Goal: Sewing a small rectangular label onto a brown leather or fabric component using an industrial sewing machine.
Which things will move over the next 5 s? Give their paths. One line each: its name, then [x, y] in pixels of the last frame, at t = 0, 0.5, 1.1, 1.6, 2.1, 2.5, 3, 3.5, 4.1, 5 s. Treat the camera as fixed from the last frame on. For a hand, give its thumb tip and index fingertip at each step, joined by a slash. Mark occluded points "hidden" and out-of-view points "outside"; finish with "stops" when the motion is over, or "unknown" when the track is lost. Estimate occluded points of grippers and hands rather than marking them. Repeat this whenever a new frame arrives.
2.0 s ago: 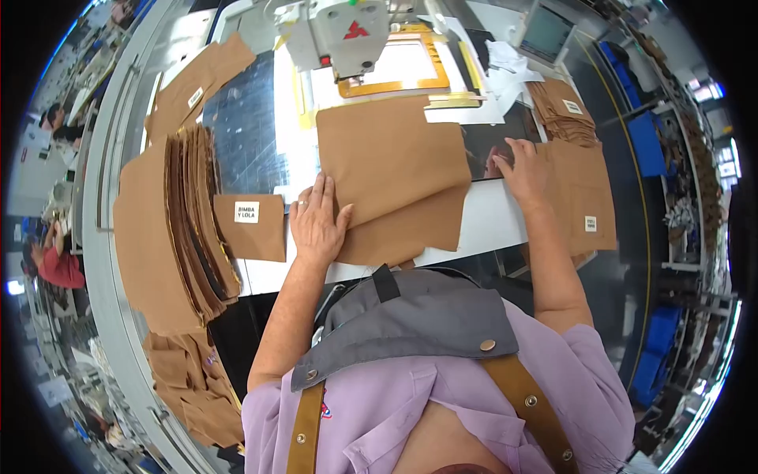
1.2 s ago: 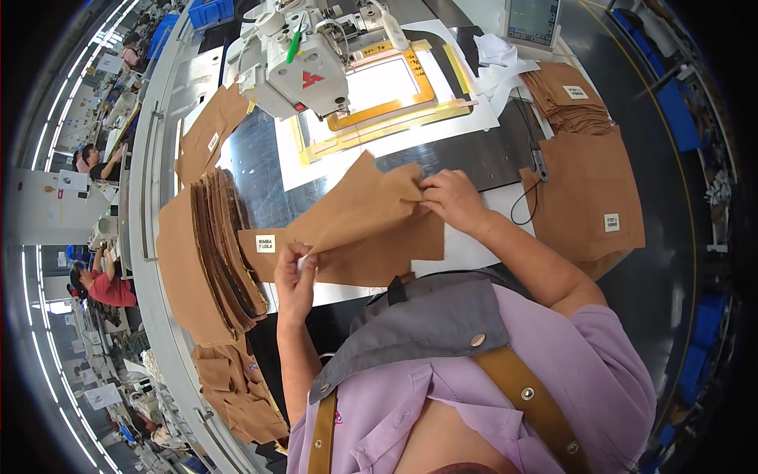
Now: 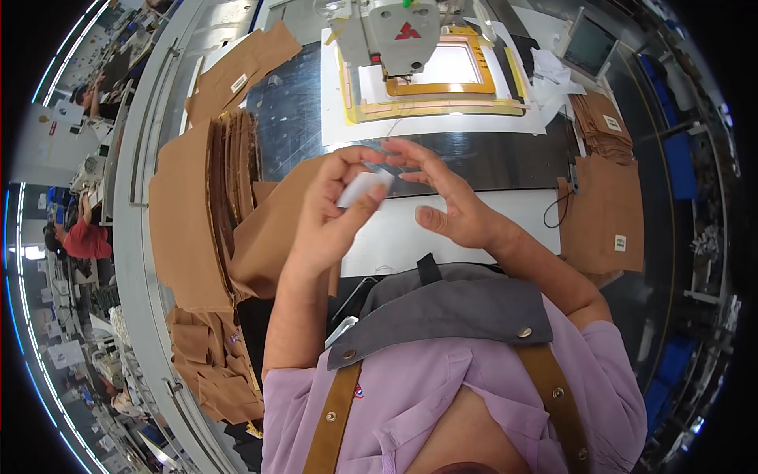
white backing strip: [365, 187] [401, 186] [438, 195] [478, 181] [476, 182] [462, 163] [434, 127] [436, 112] [435, 101] [440, 86]
left hand: [381, 189]/[378, 158] [352, 181]/[359, 175] [416, 197]/[411, 199] [460, 186]/[470, 157] [313, 138]/[305, 108] [337, 127]/[312, 111] [404, 133]/[399, 132] [407, 123]/[398, 110] [440, 134]/[415, 100] [437, 129]/[411, 95]
right hand: [408, 210]/[394, 153] [440, 183]/[446, 185] [457, 189]/[458, 187] [492, 177]/[493, 176] [509, 189]/[510, 187] [495, 163]/[495, 160] [467, 121]/[468, 116] [462, 138]/[465, 111] [454, 130]/[463, 103] [453, 118]/[466, 93]

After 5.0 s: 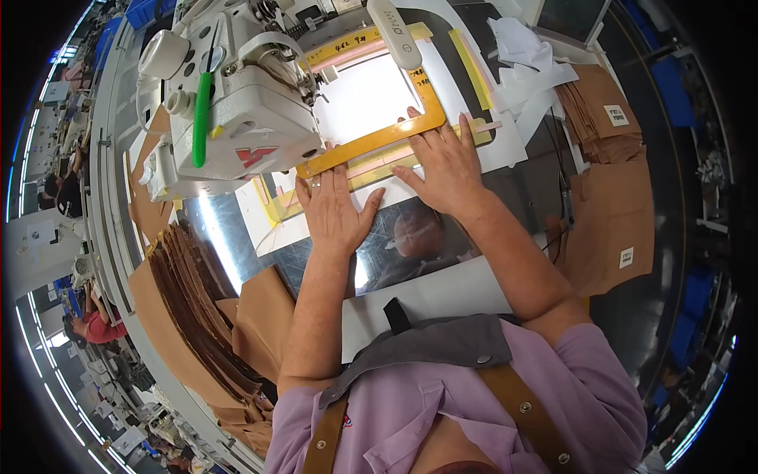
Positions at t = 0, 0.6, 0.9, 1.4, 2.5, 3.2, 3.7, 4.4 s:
large brown fabric panel: [263, 318] [263, 318] [263, 318] [287, 318] [360, 349] [392, 256] [404, 231] [398, 197]
left hand: [380, 189]/[336, 150] [348, 183]/[305, 160] [265, 211]/[239, 197] [259, 317]/[238, 311] [403, 429]/[396, 440] [318, 259]/[298, 249] [311, 201]/[304, 205] [286, 152]/[277, 155]
right hand: [397, 167]/[408, 121] [397, 158]/[420, 117] [407, 155]/[434, 114] [436, 146]/[444, 113] [395, 379]/[352, 380] [469, 234]/[483, 214] [455, 158]/[474, 156] [446, 93]/[451, 92]

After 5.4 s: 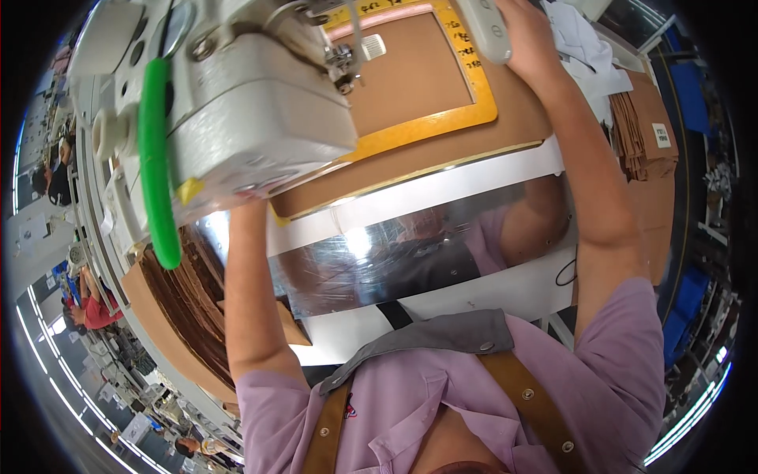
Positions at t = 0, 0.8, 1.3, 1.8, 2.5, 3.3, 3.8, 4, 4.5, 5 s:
large brown fabric panel: [403, 101] [390, 100] [394, 89] [390, 80] stops
left hand: [260, 166]/[251, 160] [366, 210]/[311, 172] [360, 208]/[300, 171] [356, 200]/[291, 171] [348, 204]/[302, 169] [329, 201]/[288, 172] [329, 201]/[286, 173] [328, 195]/[282, 169] [333, 189]/[287, 166] [394, 333]/[391, 328]
right hand: [485, 13]/outside [505, 131]/[510, 89] [497, 136]/[504, 92] [491, 136]/[502, 88] [511, 139]/[517, 113] [508, 149]/[529, 113] [510, 150]/[529, 115] [511, 147]/[531, 110] [518, 135]/[531, 104] [539, 109]/[545, 78]

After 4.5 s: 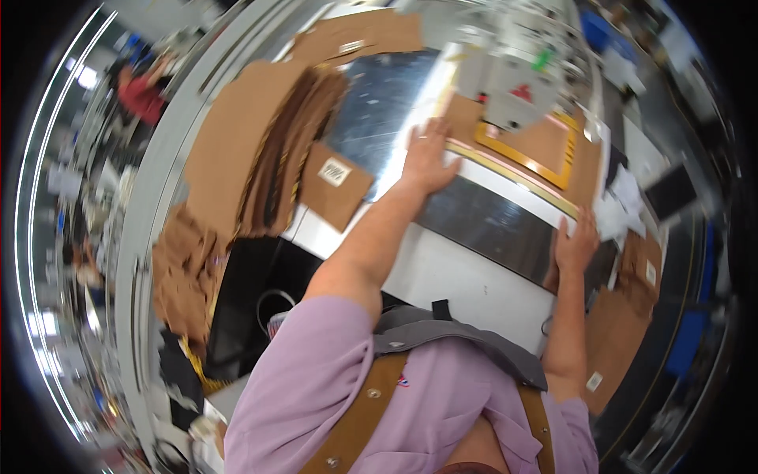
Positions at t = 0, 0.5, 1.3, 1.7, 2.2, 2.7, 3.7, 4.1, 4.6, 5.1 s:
stool with red woven seat: hidden [289, 339] [315, 359] [353, 368] [353, 363] hidden hidden hidden hidden hidden
left hand: [456, 159]/[445, 125] [385, 300]/[386, 293] [369, 319]/[344, 312] [405, 337]/[405, 330] [374, 337]/[354, 326] unknown
right hand: [564, 219]/[581, 207] [583, 214]/[596, 202] [575, 213]/[589, 197] [566, 211]/[579, 193] [556, 223]/[572, 203] [560, 237]/[574, 215] [555, 239]/[572, 217] unknown

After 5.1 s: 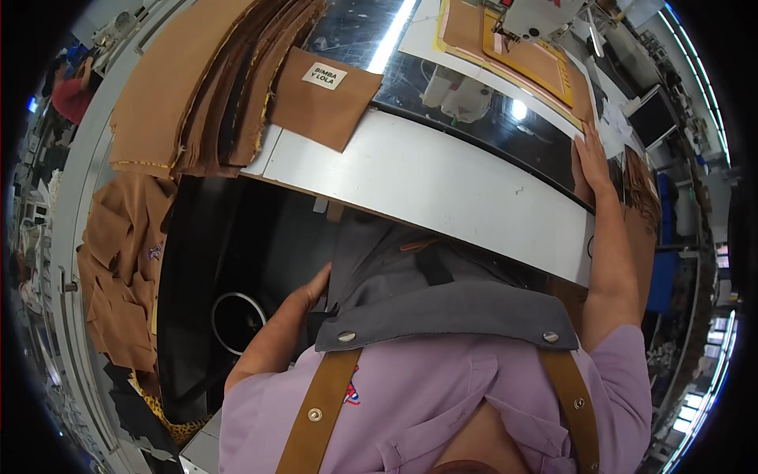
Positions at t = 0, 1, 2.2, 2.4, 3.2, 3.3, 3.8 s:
left hand: [336, 258]/[353, 270] [332, 316]/[329, 310] [482, 58]/[483, 57] [476, 59]/[479, 60] [482, 69]/[478, 51] [477, 69]/[470, 47] [477, 69]/[450, 37]
right hand: [576, 138]/[585, 123] [566, 141]/[578, 128] [563, 139]/[569, 122] [562, 138]/[566, 123] [558, 136]/[566, 118] [558, 133]/[569, 116] [557, 110]/[570, 100]

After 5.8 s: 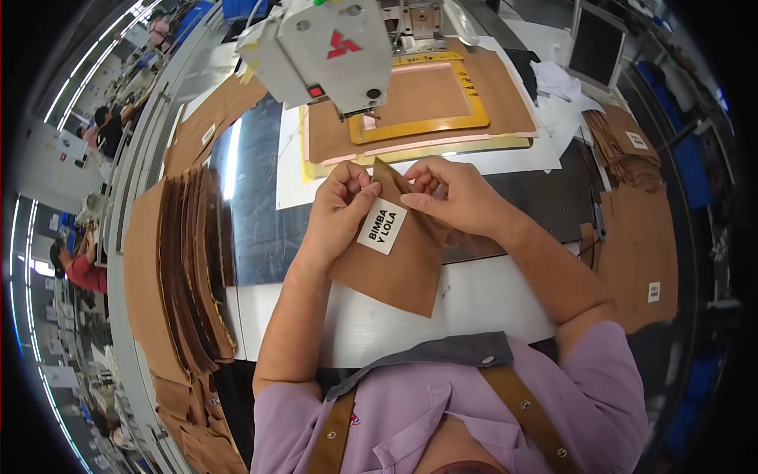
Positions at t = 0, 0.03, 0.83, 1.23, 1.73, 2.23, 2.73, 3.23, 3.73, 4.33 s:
brown pocket piece with white brand label: [393, 243] [401, 233] [441, 262] [451, 261] [455, 266] [456, 267] [454, 265] stops
left hand: [378, 189]/[366, 191] [383, 188]/[371, 189] [401, 203]/[400, 196] [408, 208]/[409, 195] [380, 198]/[382, 190] [402, 219]/[412, 208] [368, 193]/[363, 188] [403, 216]/[407, 206] [388, 204]/[389, 197] [402, 211]/[404, 201]
right hand: [410, 211]/[410, 189] [418, 199]/[420, 178] [426, 206]/[422, 205] [428, 212]/[423, 208] [426, 220]/[423, 221] [426, 218]/[423, 220] [425, 217]/[423, 218] [424, 219]/[414, 213] [426, 213]/[417, 209] [427, 211]/[414, 204]

